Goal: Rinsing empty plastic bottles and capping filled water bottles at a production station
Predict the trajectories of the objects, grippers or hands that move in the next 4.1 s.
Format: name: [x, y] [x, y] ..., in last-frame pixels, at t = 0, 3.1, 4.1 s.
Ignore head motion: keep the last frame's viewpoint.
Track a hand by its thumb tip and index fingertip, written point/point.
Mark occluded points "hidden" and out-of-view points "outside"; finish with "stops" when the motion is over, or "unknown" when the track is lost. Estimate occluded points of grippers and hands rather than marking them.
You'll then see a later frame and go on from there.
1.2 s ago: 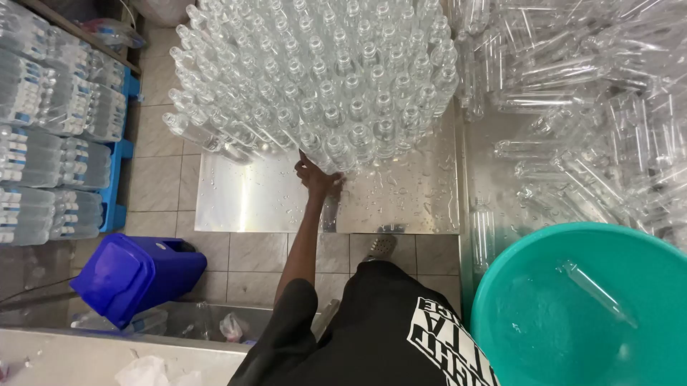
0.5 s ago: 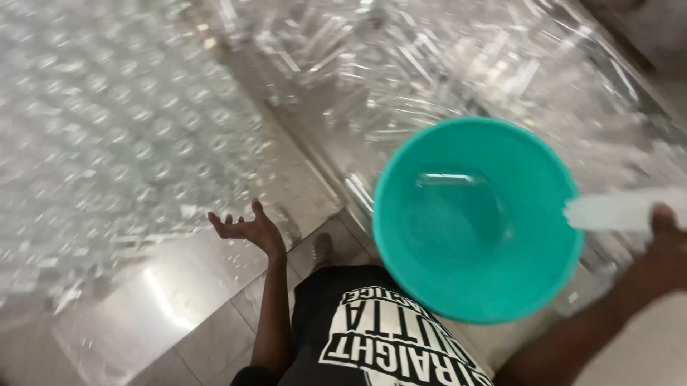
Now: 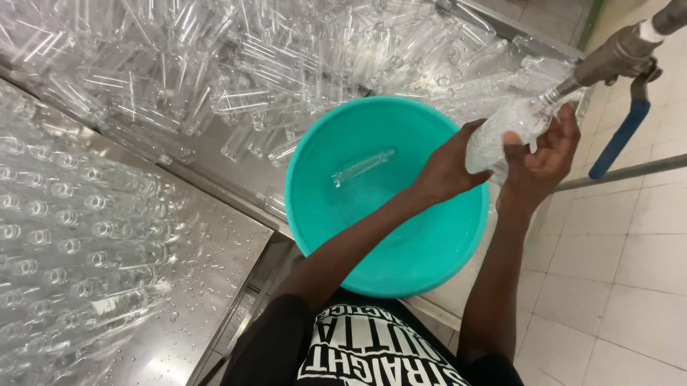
clear plastic bottle: [363, 167] [486, 124] [509, 124]
left hand: [492, 174]/[485, 121] [169, 271]/[133, 295] [496, 163]/[482, 113]
right hand: [508, 133]/[567, 109] [488, 119]/[570, 97] [559, 160]/[607, 127]

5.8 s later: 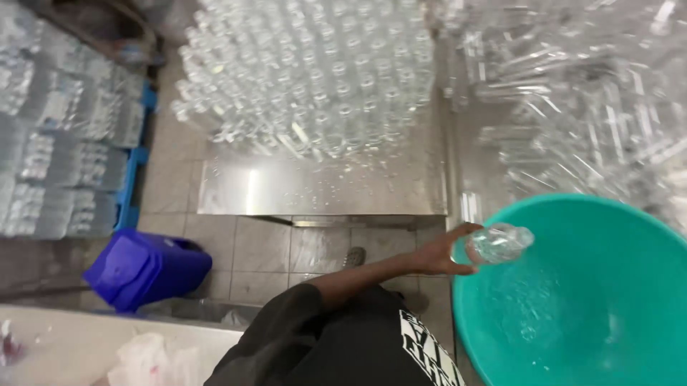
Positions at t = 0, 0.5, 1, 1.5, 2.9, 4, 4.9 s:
clear plastic bottle: [492, 246] [273, 163] [275, 143] hidden hidden hidden hidden
large teal plastic basin: [574, 300] [574, 300] [574, 300] [574, 300] [574, 300] [579, 320] outside
left hand: [477, 271]/[482, 227] [290, 171]/[263, 160] [291, 156]/[260, 138] [346, 176]/[338, 156] [518, 244]/[520, 256] [535, 217]/[543, 195] [519, 326]/[521, 323]

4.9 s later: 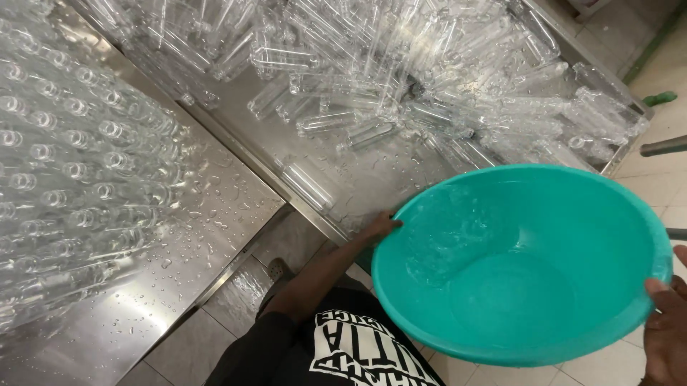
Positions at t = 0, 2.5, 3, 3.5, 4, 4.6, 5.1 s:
large teal plastic basin: [522, 265] [384, 227] [384, 227] hidden hidden hidden hidden
left hand: [403, 221]/[403, 215] [145, 342]/[151, 324] outside/[61, 375] outside outside outside outside
right hand: [655, 277]/[679, 252] [303, 314]/[315, 299] [159, 317]/[163, 298] [56, 343]/[53, 324] [55, 370]/[76, 325] outside outside

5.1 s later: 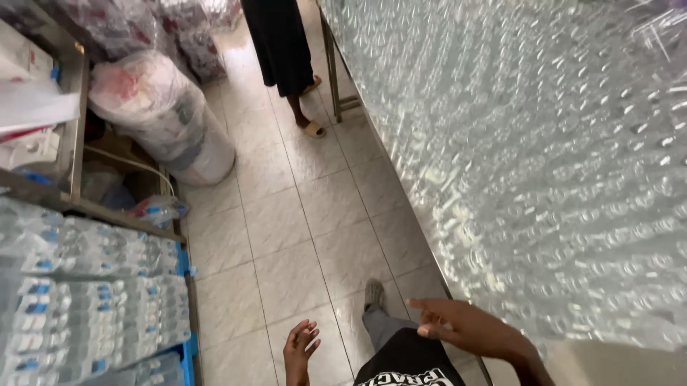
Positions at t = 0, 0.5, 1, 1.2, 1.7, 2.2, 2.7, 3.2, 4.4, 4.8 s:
left hand: [305, 329]/[307, 323] [314, 186]/[317, 187] [297, 65]/[304, 71] outside outside outside outside outside outside outside
right hand: [420, 331]/[406, 306] [407, 194]/[401, 181] [353, 111]/[357, 113] [350, 98]/[355, 100] [384, 58]/[386, 61] [371, 28]/[372, 35] outside outside outside outside

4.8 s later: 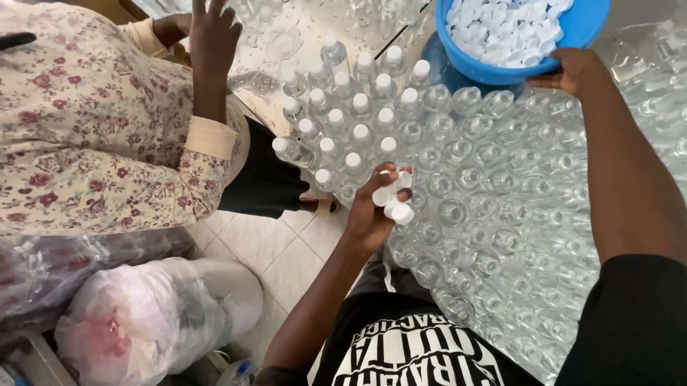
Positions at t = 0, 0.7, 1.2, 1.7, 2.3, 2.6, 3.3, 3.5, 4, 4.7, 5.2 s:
blue bowl of white caps: [522, 24] [496, 26] stops
handful of white bottle caps: [394, 197] [420, 218] [393, 230] [358, 210] [379, 201] [387, 209] [370, 213] [376, 212] [385, 210] stops
white bottle cap: hidden [442, 239] [439, 97] [438, 91] [433, 84] stops
white bottle cap: hidden hidden hidden hidden [393, 185] [404, 186] [409, 129] [410, 129] [408, 128] stops
left hand: [396, 176]/[390, 171] [421, 202]/[415, 194] [391, 214]/[393, 205] [360, 198]/[364, 189] [383, 188]/[386, 179] [392, 192]/[395, 183] [371, 195]/[388, 184] [378, 194]/[395, 182] [387, 186]/[408, 187] [387, 180]/[407, 187] [382, 182]/[402, 189]
right hand: [549, 51]/[555, 55] [433, 250]/[428, 223] [430, 108]/[433, 87] [431, 97]/[434, 93] [412, 130]/[415, 122] [400, 190]/[398, 170] [401, 133]/[410, 125] [402, 131]/[406, 126] [402, 135]/[407, 123] [431, 131]/[436, 118] [439, 124]/[437, 118]

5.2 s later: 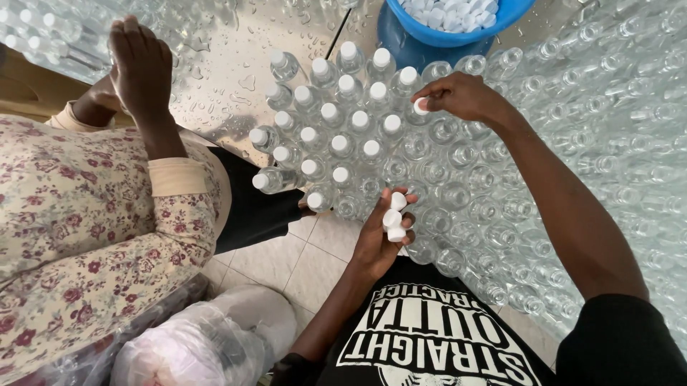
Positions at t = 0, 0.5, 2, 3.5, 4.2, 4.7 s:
handful of white bottle caps: [395, 218] [396, 211] [404, 210] [408, 228] [391, 218] [398, 223]
white bottle cap: hidden [401, 191] [443, 69] stops
white bottle cap: hidden hidden hidden [418, 196] [419, 144] [420, 146]
left hand: [384, 191]/[405, 190] [385, 180]/[410, 185] [391, 172]/[412, 185] [407, 193]/[429, 196] [385, 199]/[405, 193] [392, 202]/[403, 187]
right hand: [422, 108]/[418, 101] [408, 158]/[409, 139] [416, 161]/[419, 136] [417, 201]/[407, 190] [413, 148]/[418, 141] [407, 216]/[401, 199]

